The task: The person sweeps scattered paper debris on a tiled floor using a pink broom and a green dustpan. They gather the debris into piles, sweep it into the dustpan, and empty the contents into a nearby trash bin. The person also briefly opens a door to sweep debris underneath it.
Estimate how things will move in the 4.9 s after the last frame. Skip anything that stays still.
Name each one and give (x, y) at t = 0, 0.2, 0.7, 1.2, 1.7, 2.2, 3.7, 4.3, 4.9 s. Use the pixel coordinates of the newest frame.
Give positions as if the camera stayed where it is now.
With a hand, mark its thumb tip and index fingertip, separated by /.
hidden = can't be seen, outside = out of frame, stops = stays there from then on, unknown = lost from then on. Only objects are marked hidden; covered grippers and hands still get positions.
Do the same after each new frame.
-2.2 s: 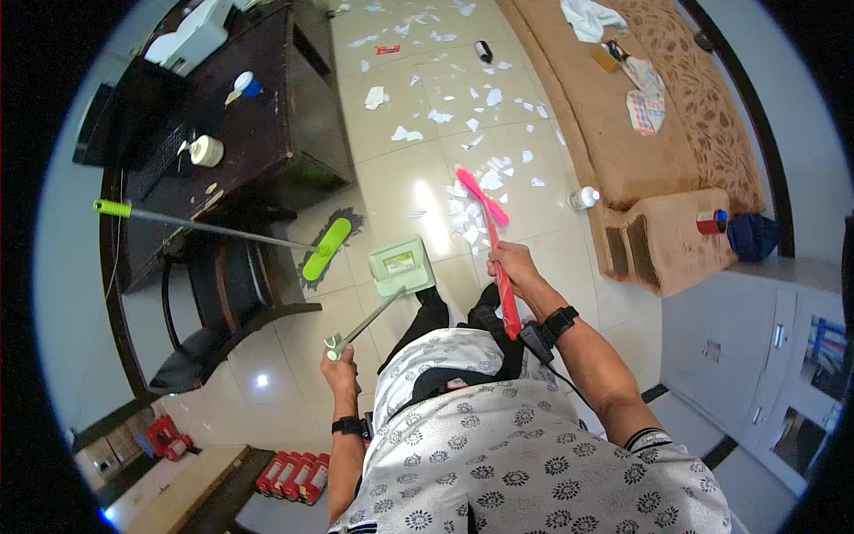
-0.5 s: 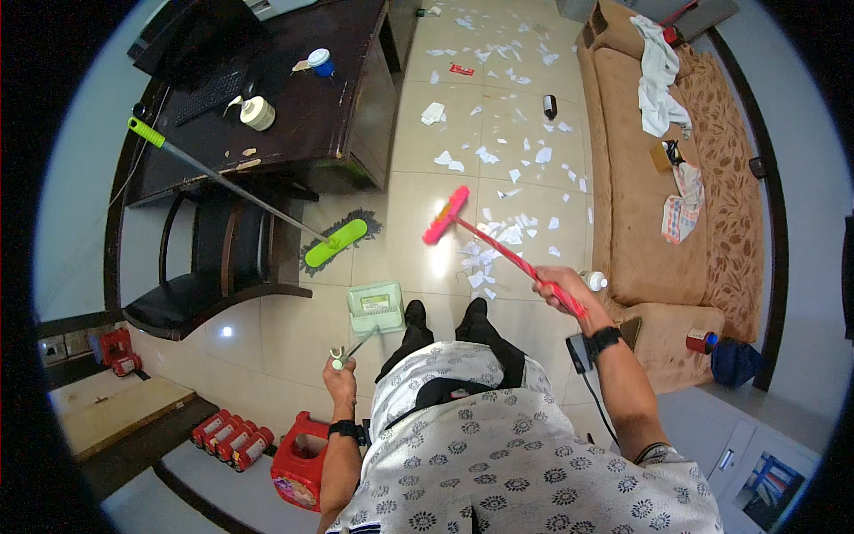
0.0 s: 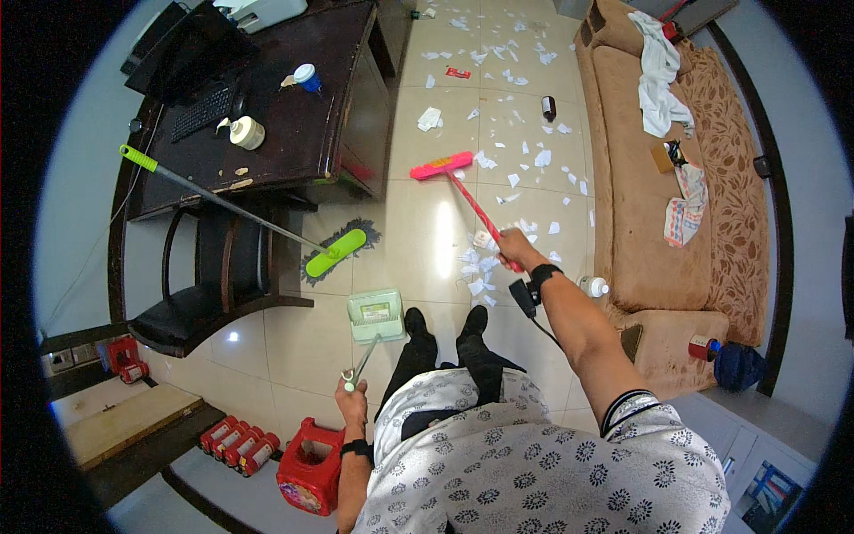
pink broom: (470, 199) (479, 218) (501, 235) (493, 183) (526, 270) (551, 218) (547, 304) (570, 314) (502, 308)
green long-handled dustpan: (375, 319) (374, 317) (375, 314) (375, 313) (380, 314) (382, 314) (441, 283) (463, 288) (435, 273)
pile of white paper scraps: (488, 256) (488, 256) (488, 256) (488, 256) (496, 258) (507, 262) (513, 279) (529, 278) (490, 274)
left hand: (363, 383)/(355, 373) (362, 384)/(354, 373) (348, 364)/(344, 357) (347, 364)/(341, 355) (343, 358)/(340, 347) (342, 338)/(341, 331) (364, 313)/(368, 297) (396, 291)/(403, 275) (392, 267)/(404, 258)
right hand: (501, 245)/(499, 252) (523, 282)/(520, 272) (558, 318)/(552, 303) (516, 231)/(514, 228) (568, 351)/(563, 334) (568, 282)/(563, 275) (549, 378)/(547, 368) (547, 377)/(548, 371) (486, 373)/(484, 368)

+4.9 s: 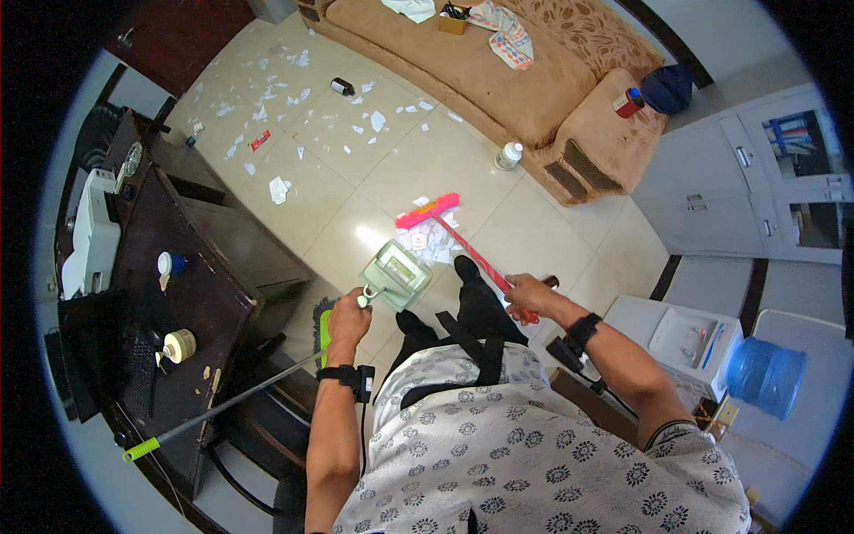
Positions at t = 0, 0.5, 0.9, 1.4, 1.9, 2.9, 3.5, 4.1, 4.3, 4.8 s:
pink broom: (463, 243) (447, 233) (449, 213) (432, 265) (439, 247) (418, 312) (470, 235) (442, 302) (438, 304) (464, 298)
green long-handled dustpan: (395, 276) (377, 278) (391, 259) (391, 263) (380, 269) (386, 296) (413, 286) (408, 289) stops
pile of white paper scraps: (432, 234) (432, 237) (432, 237) (432, 237) (432, 237) (432, 237) (432, 237) (418, 273) (410, 275) (410, 275)
left hand: (365, 308)/(366, 293) (348, 307)/(347, 293) (343, 296)/(342, 284) (347, 269)/(350, 258) (347, 286)/(352, 272) (362, 290)/(367, 276) (372, 300)/(372, 287) (370, 298)/(370, 286) (369, 304)/(369, 290) (369, 315)/(368, 298)
right hand: (507, 295)/(503, 294) (485, 277)/(477, 262) (479, 271)/(477, 260) (480, 313)/(469, 307) (473, 326)/(465, 310) (457, 366)/(455, 363) (472, 285)/(468, 279) (471, 351)/(471, 356) (489, 363)/(484, 362) (475, 346)/(475, 347)

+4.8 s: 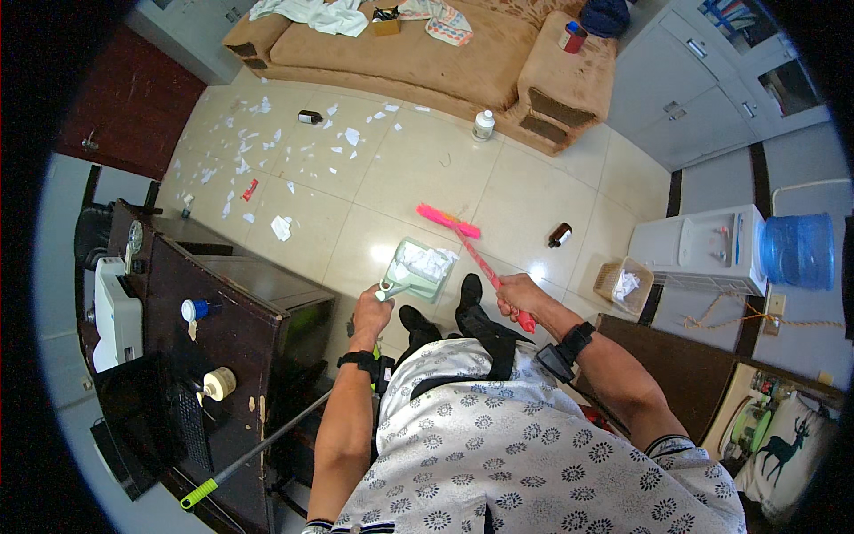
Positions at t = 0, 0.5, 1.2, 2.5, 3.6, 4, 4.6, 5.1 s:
pink broom: (472, 252) (450, 276) (444, 282) (411, 242) (479, 248) (479, 259) (456, 311) (458, 350)
green long-handled dustpan: (418, 271) (414, 276) (410, 284) (413, 288) (408, 326) (413, 330) (416, 332) (411, 342)
pile of white paper scraps: (424, 262) (419, 266) (417, 275) (410, 287) (410, 305) (415, 311) stops
left hand: (390, 301)/(386, 287) (388, 301)/(385, 288) (383, 305)/(380, 292) (384, 368)/(375, 357) (383, 376)/(376, 364) (391, 365)/(386, 353) (388, 350)/(385, 336) (390, 360)/(386, 346)
right hand: (498, 296)/(498, 296) (512, 318)/(502, 318) (486, 316)/(487, 320) (459, 279)/(453, 273) (548, 295)/(534, 278) (508, 298)/(504, 298) (490, 345)/(491, 350) (514, 367)/(509, 365)

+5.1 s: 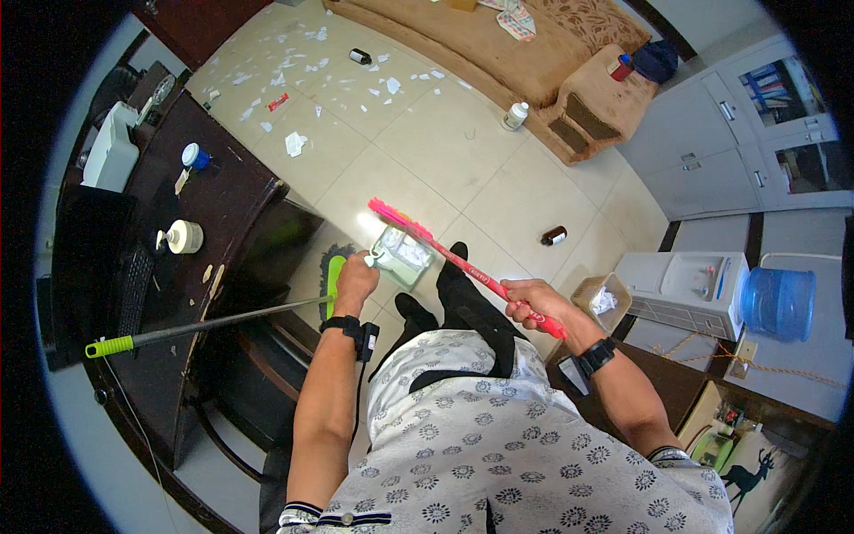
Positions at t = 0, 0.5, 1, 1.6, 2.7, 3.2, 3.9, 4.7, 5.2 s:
pink broom: (456, 260) (447, 234) (422, 267) (451, 214) (414, 277) (415, 244) (408, 298) (408, 313) (410, 272)
green long-handled dustpan: (400, 258) (398, 260) (393, 262) (403, 255) (395, 278) (379, 296) (375, 302) stops
pile of white paper scraps: (406, 250) (404, 252) (398, 257) (408, 246) (399, 271) (383, 287) (377, 294) (378, 302) (384, 297)
left hand: (373, 268)/(373, 255) (367, 273)/(369, 261) (368, 274)/(369, 261) (372, 283)/(369, 273) (365, 297)/(361, 284) (357, 311)/(354, 300) (351, 313)/(352, 300) (351, 322)/(350, 312) (351, 324)/(349, 314)
right hand: (509, 294)/(503, 291) (476, 273)/(474, 275) (478, 292)/(476, 294) (490, 252)/(482, 240) (477, 296)/(476, 297) (443, 284)/(440, 287) (463, 311)/(460, 311) (461, 332)/(460, 336) (445, 306)/(448, 309)

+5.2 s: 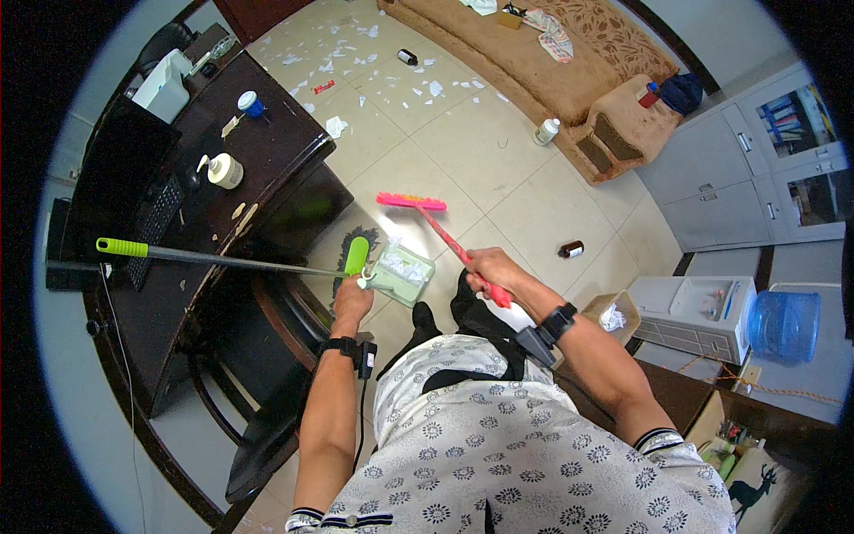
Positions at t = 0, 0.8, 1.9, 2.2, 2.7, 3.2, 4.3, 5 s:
pink broom: (440, 231) (441, 249) (427, 275) (449, 278) (525, 292) (599, 349) (622, 376) (623, 371)
green long-handled dustpan: (400, 275) (397, 273) (386, 278) (388, 276) (421, 270) (554, 282) (722, 331) (710, 337)
pile of white paper scraps: (406, 267) (403, 263) (391, 271) (392, 266) (426, 263) (559, 277) (724, 332) (712, 341)
left hand: (369, 287)/(368, 278) (365, 289)/(363, 280) (367, 292)/(366, 282) (371, 296)/(367, 286) (391, 293)/(389, 283) (516, 280)/(510, 270) (740, 305)/(729, 302) (734, 302)/(727, 311)
right hand: (469, 269)/(471, 271) (475, 294)/(478, 296) (475, 299)/(476, 301) (512, 316)/(506, 314) (562, 343)/(556, 338) (601, 391)/(597, 389) (603, 401)/(596, 393) (603, 385)/(601, 377)

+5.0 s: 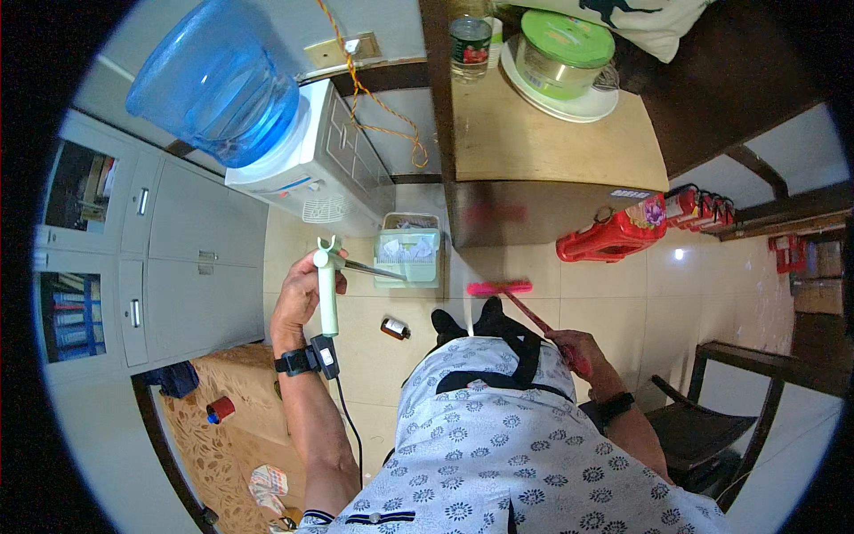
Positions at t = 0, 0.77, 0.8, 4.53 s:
pink broom: (519, 304) (538, 303) (539, 303) (525, 326)
green long-handled dustpan: (406, 259) (429, 243) (430, 243) hidden
pile of white paper scraps: (406, 248) (429, 233) (430, 234) hidden
left hand: (327, 268)/(343, 255) (337, 214)/(345, 231) (336, 210)/(345, 228) unknown
right hand: (559, 338)/(550, 338) (571, 337)/(561, 336) (569, 339)/(560, 338) (526, 387)/(524, 377)

